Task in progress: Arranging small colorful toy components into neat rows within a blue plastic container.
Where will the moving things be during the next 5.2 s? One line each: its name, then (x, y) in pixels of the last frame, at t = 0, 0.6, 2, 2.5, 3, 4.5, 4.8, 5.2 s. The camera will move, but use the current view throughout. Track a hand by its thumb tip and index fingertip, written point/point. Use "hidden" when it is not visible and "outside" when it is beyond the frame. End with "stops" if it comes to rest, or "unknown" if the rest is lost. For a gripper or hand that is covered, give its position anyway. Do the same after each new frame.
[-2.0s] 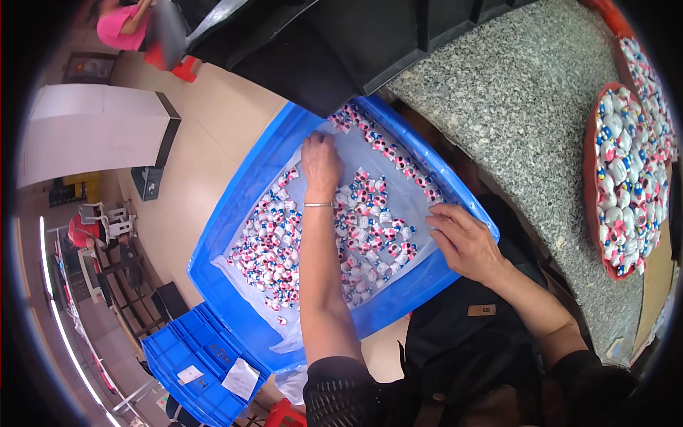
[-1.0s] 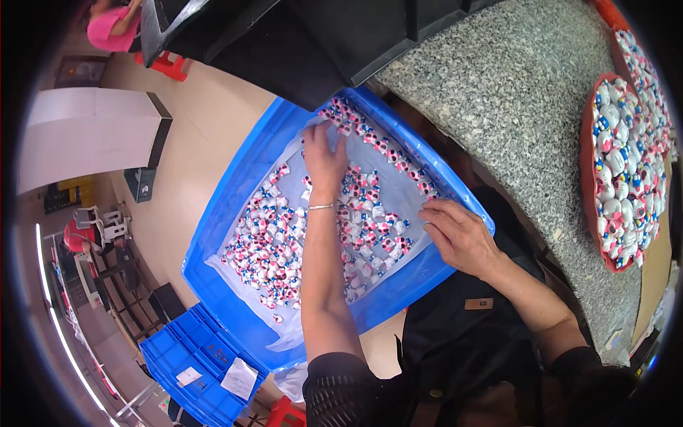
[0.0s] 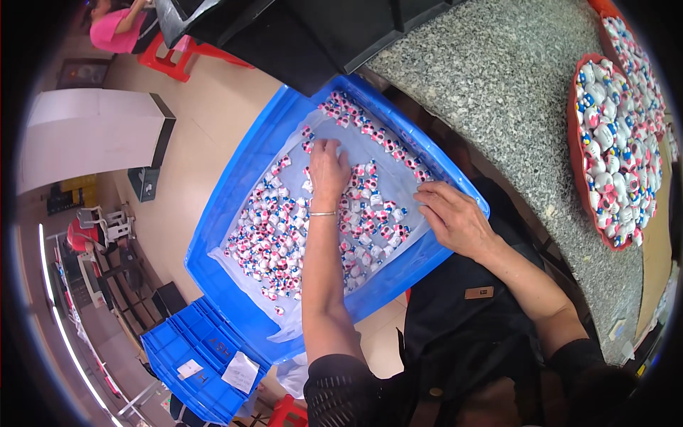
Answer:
small white, pink and blue toy: (339, 152) (355, 138) (350, 130) stops
small white, pink and blue toy: (307, 146) (307, 146) (351, 146) (357, 138) stops
small white, pink and blue toy: (370, 168) (370, 168) (370, 168) (369, 165) (369, 160) (367, 146) stops
small white, pink and blue toy: hidden hidden hidden hidden hidden (349, 179) (359, 161) (359, 161)
left hand: (339, 154)/(337, 139) (357, 150)/(347, 135) (353, 154)/(349, 142) (369, 163)/(362, 156) (366, 164)/(367, 153) (362, 170)/(355, 164) (367, 205)/(377, 195) (374, 202)/(382, 184)

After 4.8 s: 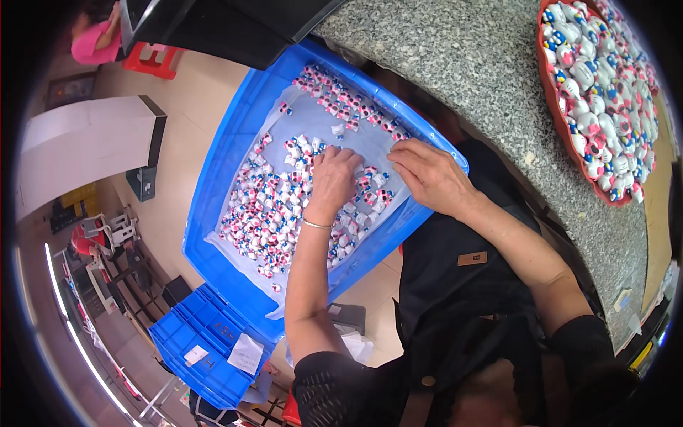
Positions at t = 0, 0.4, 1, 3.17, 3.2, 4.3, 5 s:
small white, pink and blue toy: hidden hidden hidden (381, 179) (381, 179) (379, 153) (382, 145)
left hand: (349, 173)/(359, 162) (356, 170)/(363, 151) (367, 148)/(363, 138) (374, 162)/(370, 153) (375, 169)/(371, 161) (383, 162)/(378, 142) (380, 151)/(374, 142)
right hand: (399, 168)/(392, 159) (399, 168)/(392, 159) (398, 167)/(392, 159) (407, 161)/(401, 153) stops

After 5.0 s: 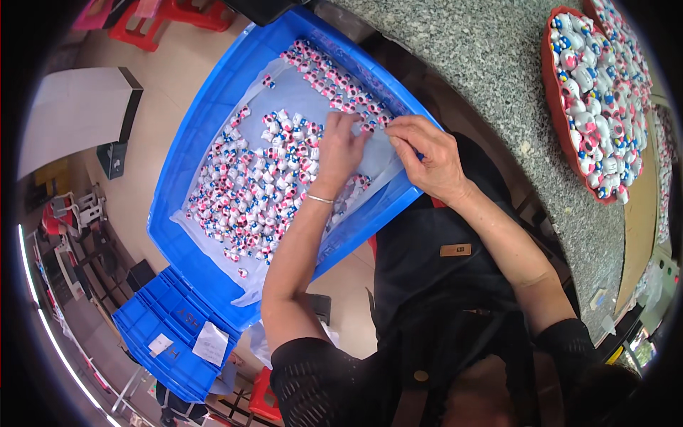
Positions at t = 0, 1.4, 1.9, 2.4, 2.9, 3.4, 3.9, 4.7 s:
small white, pink and blue toy: hidden hidden (366, 180) (389, 156) hidden hidden hidden hidden
left hand: (363, 133)/(358, 123) (382, 147)/(380, 131) (361, 182)/(361, 178) (388, 160)/(387, 150) (331, 138)/(332, 128) (301, 81)/(297, 76) (300, 82)/(295, 73) (287, 81)/(287, 56)
right hand: (395, 140)/(390, 132) (422, 153)/(416, 145) (413, 153)/(409, 141) (429, 167)/(425, 153) (413, 163)/(410, 148) (402, 154)/(396, 143) stops

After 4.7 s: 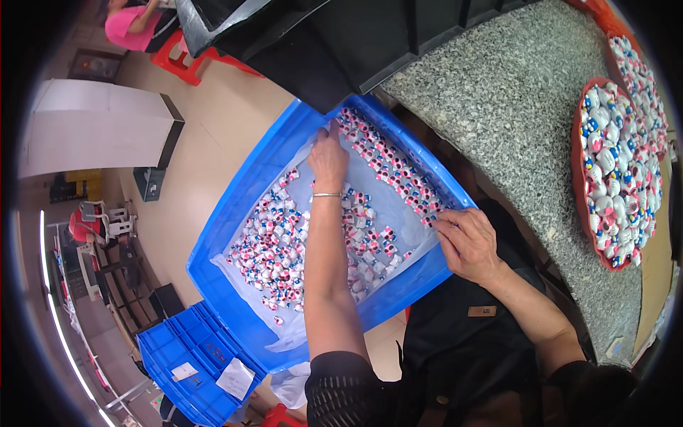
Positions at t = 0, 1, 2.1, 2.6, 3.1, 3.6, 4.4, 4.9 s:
small white, pink and blue toy: hidden hidden hidden hidden (387, 234) (415, 232) hidden hidden
left hand: (333, 145)/(333, 120) (343, 168)/(356, 143) (367, 191)/(387, 173) (378, 201)/(402, 184) (375, 231)/(382, 222) (408, 239)/(414, 229) (432, 237)/(436, 230) (337, 169)/(339, 163)
right hand: (442, 234)/(438, 222) (441, 232)/(438, 223) (442, 232)/(437, 221) (454, 226)/(451, 215) (456, 221)/(450, 212) (458, 218)/(456, 203) (455, 220)/(451, 206) (422, 215)/(415, 199)

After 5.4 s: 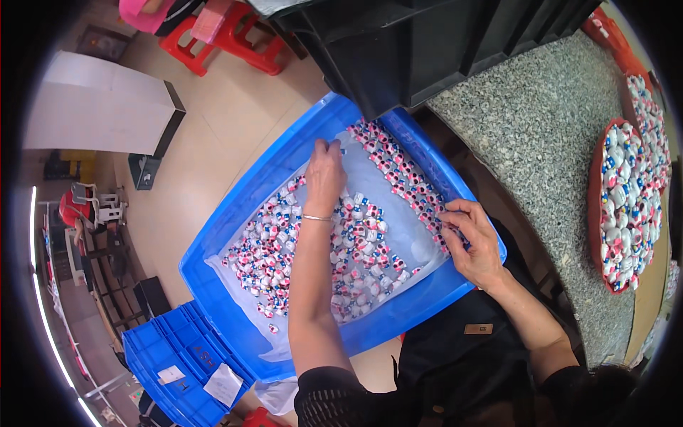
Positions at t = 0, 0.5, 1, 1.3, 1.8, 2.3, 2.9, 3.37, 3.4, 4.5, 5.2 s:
small white, pink and blue toy: hidden hidden hidden hidden hidden hidden (348, 170) (350, 160) (351, 160) stops
small white, pink and blue toy: hidden hidden hidden hidden hidden hidden hidden hidden hidden (357, 182) (361, 166)
left hand: (334, 159)/(339, 146) (346, 147)/(342, 138) (338, 196)/(347, 187) (336, 194)/(344, 188) (348, 155)/(340, 147) (338, 160)/(331, 149) (354, 176)/(351, 162) (353, 166)/(346, 156) (353, 166)/(345, 156) (358, 189)/(353, 178) (375, 212)/(380, 201)

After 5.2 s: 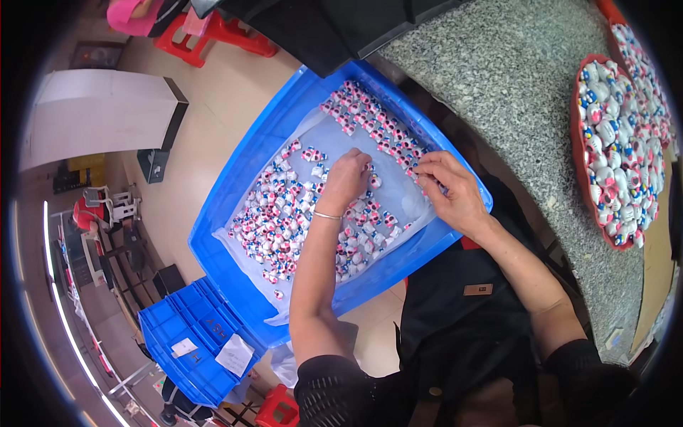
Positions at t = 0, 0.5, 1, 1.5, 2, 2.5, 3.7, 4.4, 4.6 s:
small white, pink and blue toy: (368, 168) (355, 138) stops
small white, pink and blue toy: (375, 181) (375, 181) (370, 161) (364, 144) stops
small white, pink and blue toy: hidden hidden hidden hidden hidden hidden (399, 184) (391, 171) (385, 163)
left hand: (366, 171)/(370, 161) (361, 143)/(352, 134) (370, 167)/(365, 160) (354, 148)/(349, 141) (363, 179)/(366, 169) (372, 166)/(369, 156) (379, 179)/(380, 168) (388, 179)/(385, 170) (384, 168)/(380, 158)

